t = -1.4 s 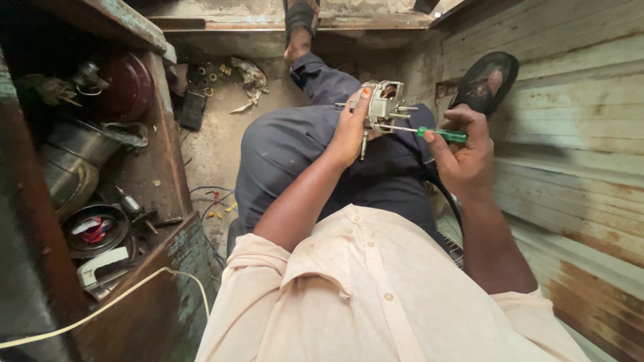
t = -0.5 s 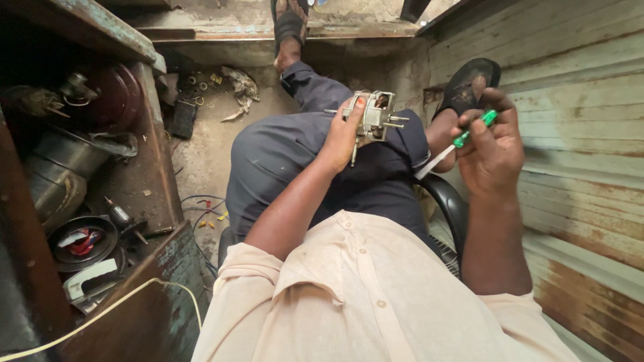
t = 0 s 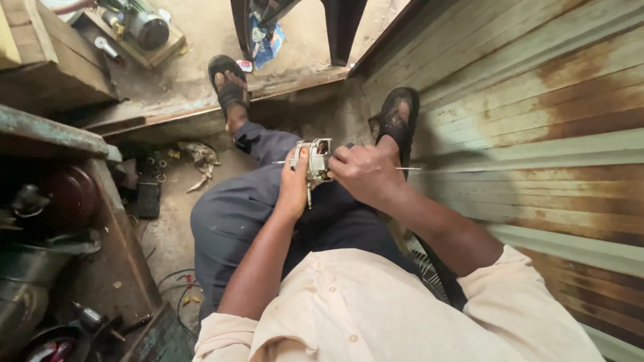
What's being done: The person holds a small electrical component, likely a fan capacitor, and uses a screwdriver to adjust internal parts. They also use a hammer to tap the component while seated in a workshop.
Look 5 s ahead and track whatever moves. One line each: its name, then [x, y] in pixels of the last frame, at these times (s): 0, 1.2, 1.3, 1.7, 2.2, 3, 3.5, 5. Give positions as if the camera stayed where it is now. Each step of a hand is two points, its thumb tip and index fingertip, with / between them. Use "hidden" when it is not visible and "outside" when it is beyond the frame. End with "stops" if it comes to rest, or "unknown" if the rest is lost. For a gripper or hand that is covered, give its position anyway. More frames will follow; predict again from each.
small metal fan motor: [315, 161] [316, 163] [316, 164] [317, 164] [312, 155] [291, 141] [287, 154] [289, 166]
green-handled screwdriver: [404, 169] hidden hidden hidden [367, 178] [363, 186] hidden [333, 187]
long thin metal bolt: hidden hidden hidden hidden [341, 176] [312, 174] [317, 176] hidden
left hand: [303, 150]/[309, 144] [308, 156]/[308, 147] [308, 156]/[308, 147] [308, 157]/[307, 147] [321, 156]/[298, 133] [305, 139]/[280, 107] [289, 146]/[277, 130] [291, 158]/[283, 149]
right hand: [334, 173]/[342, 169] [334, 177]/[333, 167] [335, 177]/[334, 168] [337, 179]/[337, 165] [354, 172]/[348, 168] [344, 183]/[344, 170] [318, 187]/[324, 168] [322, 188]/[322, 178]

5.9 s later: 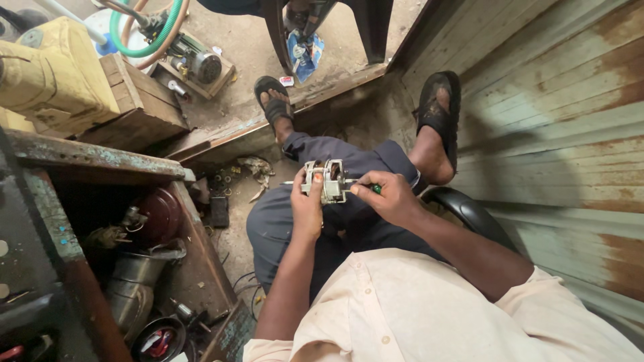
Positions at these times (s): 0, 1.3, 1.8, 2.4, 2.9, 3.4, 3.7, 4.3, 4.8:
small metal fan motor: [326, 181] [327, 185] [337, 186] [342, 190] [342, 187] [343, 189] [346, 202] [364, 287] [359, 296]
green-handled screwdriver: [374, 188] [406, 184] hidden hidden hidden hidden [382, 192] [424, 299] hidden
long thin metal bolt: hidden [375, 178] [353, 170] [354, 171] [356, 171] [356, 174] [360, 188] hidden hidden
left hand: [318, 175]/[314, 165] [296, 178]/[326, 166] [305, 179]/[335, 167] [313, 179]/[339, 167] [312, 179]/[337, 168] [314, 181]/[337, 169] [316, 192]/[341, 177] [325, 285]/[358, 254] [313, 298]/[347, 266]
right hand: [355, 189]/[358, 188] [380, 180]/[386, 174] [358, 172]/[361, 166] [358, 172]/[361, 168] [362, 175]/[357, 167] [362, 178]/[357, 171] [365, 193]/[361, 185] [404, 299]/[399, 293] [399, 322]/[394, 318]

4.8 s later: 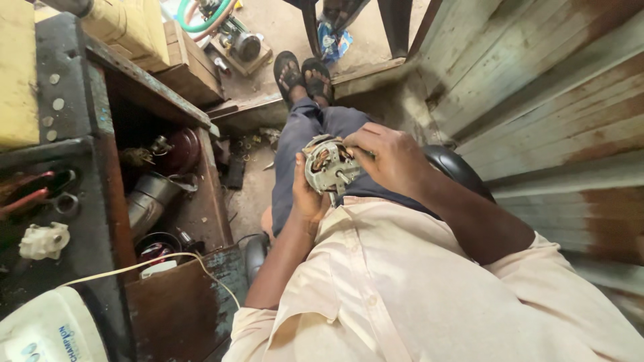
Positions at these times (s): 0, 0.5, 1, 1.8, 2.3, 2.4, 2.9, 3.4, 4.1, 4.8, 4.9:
small metal fan motor: [331, 165] [330, 165] [327, 140] [332, 99] [333, 103] [333, 104] stops
left hand: [294, 152]/[326, 138] [292, 154]/[323, 138] [288, 131]/[322, 113] [308, 95]/[331, 87] [309, 96]/[330, 90] [309, 97]/[330, 91] [315, 100]/[333, 93] stops
right hand: [351, 151]/[345, 142] [343, 149]/[335, 140] [344, 123]/[340, 114] [337, 68]/[336, 65] [335, 69]/[342, 71] [335, 71]/[342, 72] [341, 74]/[350, 77] [341, 78]/[343, 72] [342, 78]/[350, 80] [346, 83]/[346, 78] [346, 83]/[347, 78]

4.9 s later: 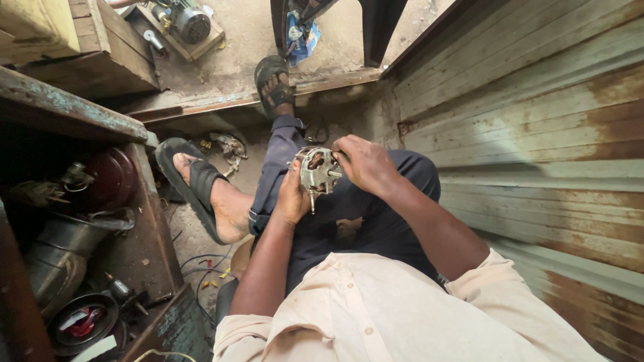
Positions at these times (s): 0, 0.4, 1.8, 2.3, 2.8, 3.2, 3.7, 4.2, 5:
green-handled screwdriver: hidden hidden [373, 170] [351, 163] [351, 160] [352, 156] [360, 148] [351, 154] [353, 151]
right hand: [336, 156]/[337, 148] [344, 148]/[347, 141] [369, 172]/[377, 158] [350, 167]/[355, 155] [350, 164]/[355, 152] [352, 158]/[359, 146] [361, 148]/[373, 126] [350, 148]/[357, 128] [354, 147]/[364, 123]

